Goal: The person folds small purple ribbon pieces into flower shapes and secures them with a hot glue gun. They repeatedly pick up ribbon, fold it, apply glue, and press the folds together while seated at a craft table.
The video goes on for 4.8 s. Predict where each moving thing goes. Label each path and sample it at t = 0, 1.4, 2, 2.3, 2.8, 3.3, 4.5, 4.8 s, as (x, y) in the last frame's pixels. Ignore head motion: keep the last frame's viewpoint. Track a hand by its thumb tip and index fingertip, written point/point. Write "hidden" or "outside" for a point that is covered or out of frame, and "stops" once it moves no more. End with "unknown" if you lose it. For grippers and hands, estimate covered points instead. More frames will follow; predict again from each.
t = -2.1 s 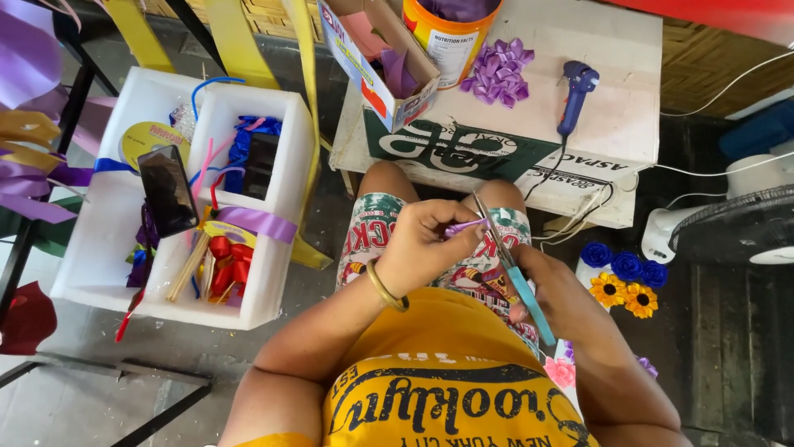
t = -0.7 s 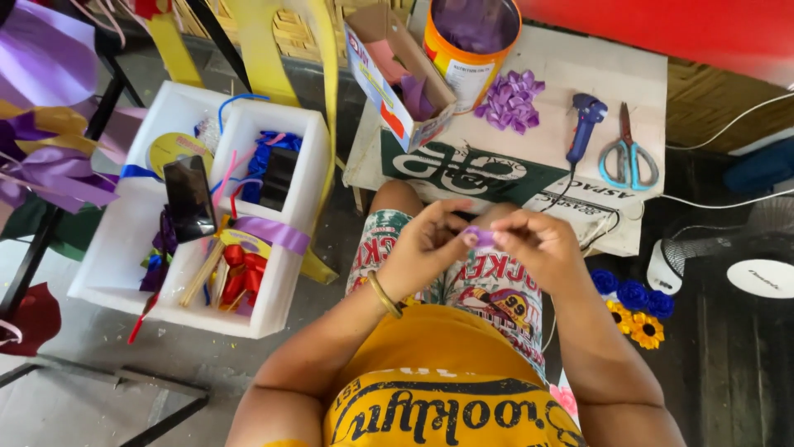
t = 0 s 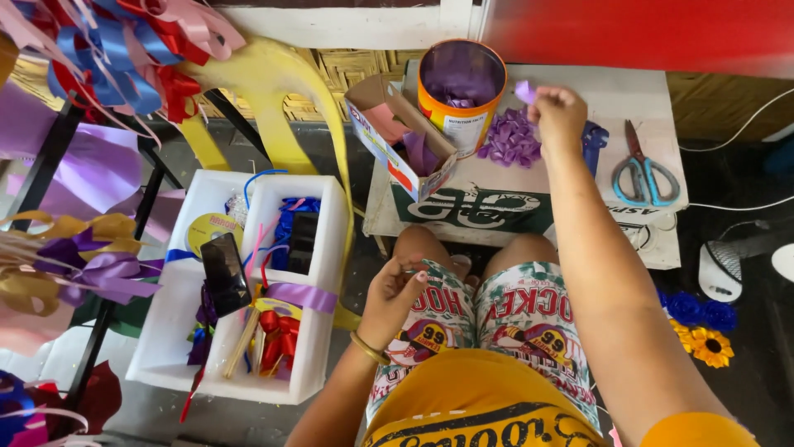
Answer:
purple ribbon piece: hidden (458, 274) (517, 319) (512, 326) (518, 314) (517, 315) (507, 318) (505, 314)
left hand: (423, 273)/(421, 257) (450, 277)/(457, 275) (505, 319)/(508, 320) (496, 306)/(498, 318) (504, 301)/(508, 301) (500, 302)/(506, 308) (498, 300)/(508, 298) (494, 298)/(507, 298)
right hand: (537, 100)/(537, 90) (474, 294)/(464, 296) (519, 312)/(520, 300) (523, 323)/(517, 323) (521, 314)/(514, 293) (516, 307)/(517, 305) (499, 336)/(502, 304) (513, 319)/(510, 291)

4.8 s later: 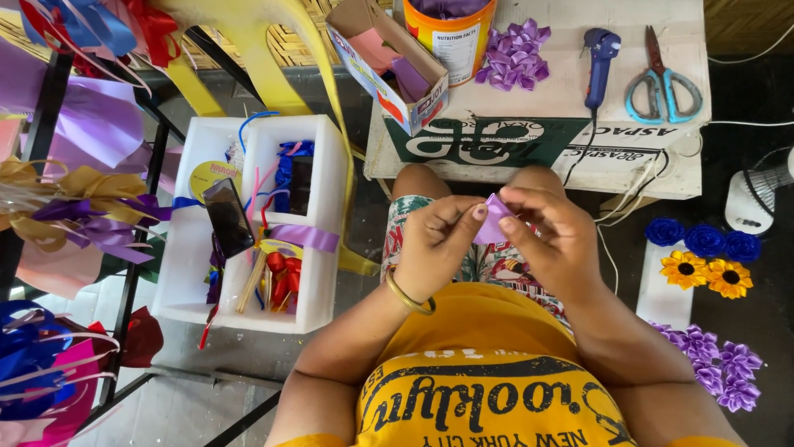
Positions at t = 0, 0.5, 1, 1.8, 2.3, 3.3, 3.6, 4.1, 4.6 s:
dark blue hot glue gun: (600, 62) (600, 62) (600, 62) (600, 62) (600, 62) (602, 55) (636, 101) (549, 238) (552, 239)
purple ribbon piece: (494, 220) (495, 217) (500, 227) (502, 240) (494, 209) (468, 207) stops
left hand: (481, 202)/(495, 201) (475, 207)/(490, 209) (490, 212)/(498, 204) (477, 248)/(482, 253) (483, 232)/(472, 168) (453, 216)/(457, 213) (451, 214)/(460, 209) (452, 220)/(468, 208) (447, 218)/(462, 211)
right hand: (503, 225)/(500, 197) (496, 218)/(505, 211) (498, 216)/(501, 218) (490, 249)/(494, 235) (487, 223)/(506, 242) (591, 68)/(594, 76) (635, 114)/(625, 107) (555, 258)/(578, 228) (553, 256)/(580, 233)

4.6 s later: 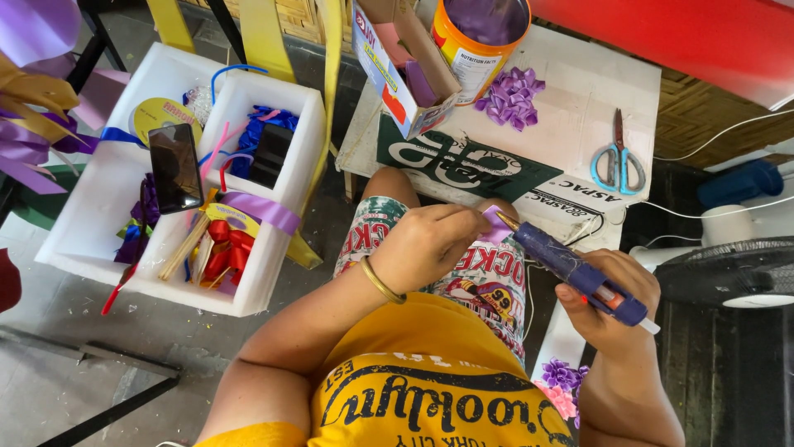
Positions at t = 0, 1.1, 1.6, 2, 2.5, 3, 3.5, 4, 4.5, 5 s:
dark blue hot glue gun: (576, 272) (622, 158) (588, 126) (586, 129) (586, 129) (586, 129) (586, 129) (582, 132) (608, 204) (554, 254)
purple ribbon piece: (495, 223) (488, 227) (480, 219) (493, 224) (490, 248) (491, 230) (474, 225) (466, 216) (468, 205) (470, 208)
left hand: (465, 231)/(483, 227) (477, 233)/(466, 212) (474, 224)/(464, 172) (486, 229)/(485, 182) (495, 228)/(494, 228) (506, 238)/(497, 221) (472, 227)/(478, 210) (461, 211)/(465, 218) (460, 200)/(467, 204) (465, 200)/(473, 203)
right hand: (558, 287)/(577, 272) (610, 166)/(597, 173) (571, 119)/(597, 125) (498, 223)/(499, 209) (493, 235)/(496, 239) (488, 236)/(494, 217) (512, 228)/(510, 221) (564, 131)/(583, 141) (571, 212)/(575, 206) (534, 261)/(555, 253)

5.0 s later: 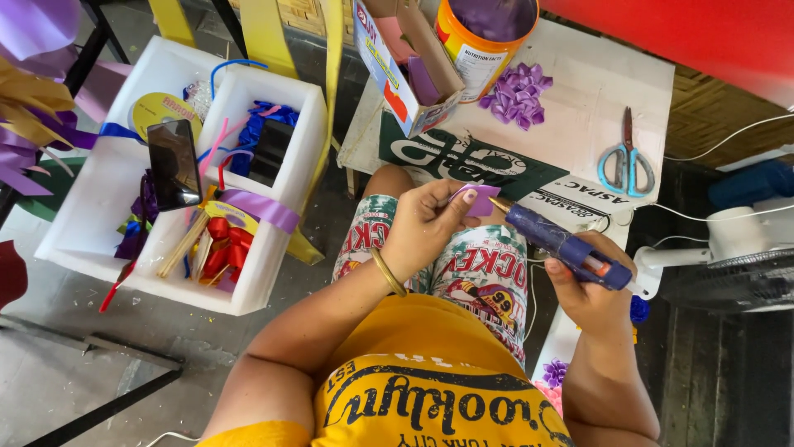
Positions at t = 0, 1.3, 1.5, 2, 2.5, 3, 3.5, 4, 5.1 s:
dark blue hot glue gun: (564, 246) (601, 124) (601, 122) (601, 122) (601, 122) (601, 122) (601, 122) (599, 125) (568, 263)
purple ribbon piece: (479, 199) (472, 209) (475, 206) (490, 218) (495, 219) (496, 223) (490, 223) (478, 215) (476, 212)
left hand: (474, 191)/(482, 194) (466, 200)/(471, 208) (468, 199)/(472, 216) (483, 209)/(488, 217) (492, 222)/(497, 219) (492, 227)/(495, 218) (490, 225)/(495, 218) (475, 215)/(480, 217) (471, 215)/(475, 209)
right hand: (543, 254)/(564, 246) (586, 124)/(602, 128) (592, 138)/(600, 132) (503, 238)/(503, 233) (508, 226)/(520, 221) (526, 231)/(516, 207) (489, 230)/(492, 231) (587, 122)/(598, 128) (556, 276)/(573, 264)

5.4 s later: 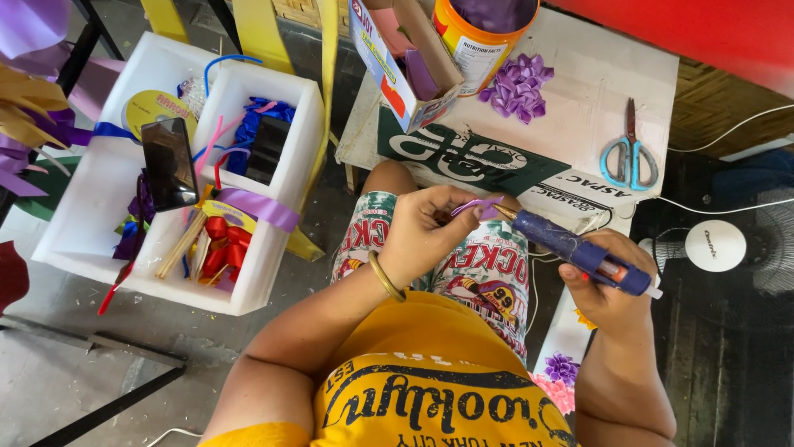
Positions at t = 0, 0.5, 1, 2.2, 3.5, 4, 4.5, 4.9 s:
blue-handled scissors: (630, 147) (630, 147) (630, 147) (630, 147) (630, 147) (630, 147) (630, 147) (611, 152)
dark blue hot glue gun: (578, 252) (627, 142) (604, 117) (601, 125) stops
purple ribbon piece: (481, 207) (480, 208) (479, 212) (476, 232) (470, 230) (471, 228) (468, 236) (472, 244)
left hand: (482, 211)/(485, 206) (475, 209)/(479, 204) (475, 214)/(479, 203) (483, 228)/(492, 232) (479, 230)/(484, 223) (470, 228)/(473, 221) (475, 242)/(474, 242) (485, 250)/(481, 254)
right hand: (562, 266)/(582, 250) (619, 156)/(617, 154) (593, 121)/(635, 108) (494, 236)/(493, 231) (489, 235)/(492, 249) (486, 236)/(488, 230) (559, 190)/(549, 204) (596, 153)/(615, 162)

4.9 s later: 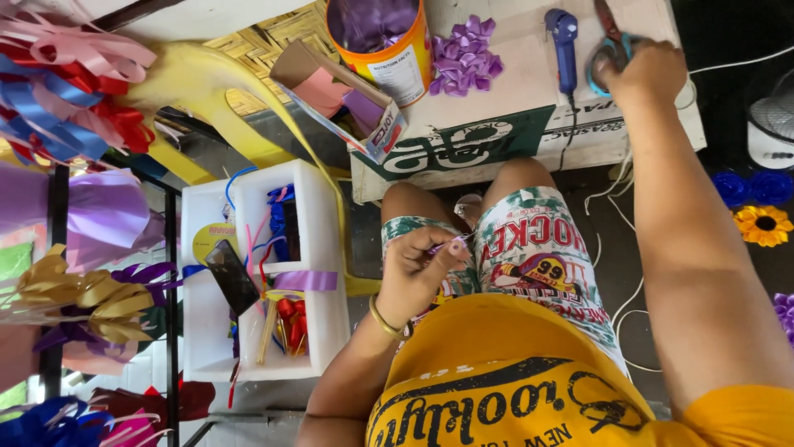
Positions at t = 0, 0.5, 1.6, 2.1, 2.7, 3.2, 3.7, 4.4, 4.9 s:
blue-handled scissors: (617, 47) (659, 74) (508, 274) (677, 79) (640, 40) (630, 32) stops
purple ribbon piece: (449, 245) (438, 249) (446, 262) (437, 234) (431, 233) (453, 215) hidden hidden hidden
left hand: (460, 246)/(466, 249) (452, 248)/(460, 254) (469, 255)/(475, 259) (443, 237)/(451, 228) (429, 236)/(430, 209) (447, 236)/(433, 197) (430, 231)/(416, 202) (459, 209)/(459, 193) (451, 213)/(456, 204)
right hand: (600, 58)/(631, 52) (662, 92)/(663, 96) (524, 334)/(509, 279) (644, 100)/(672, 97) (637, 51)/(657, 31) (476, 221)/(466, 209) (466, 117)/(473, 116) (490, 182)/(487, 186) (482, 189)/(485, 206)

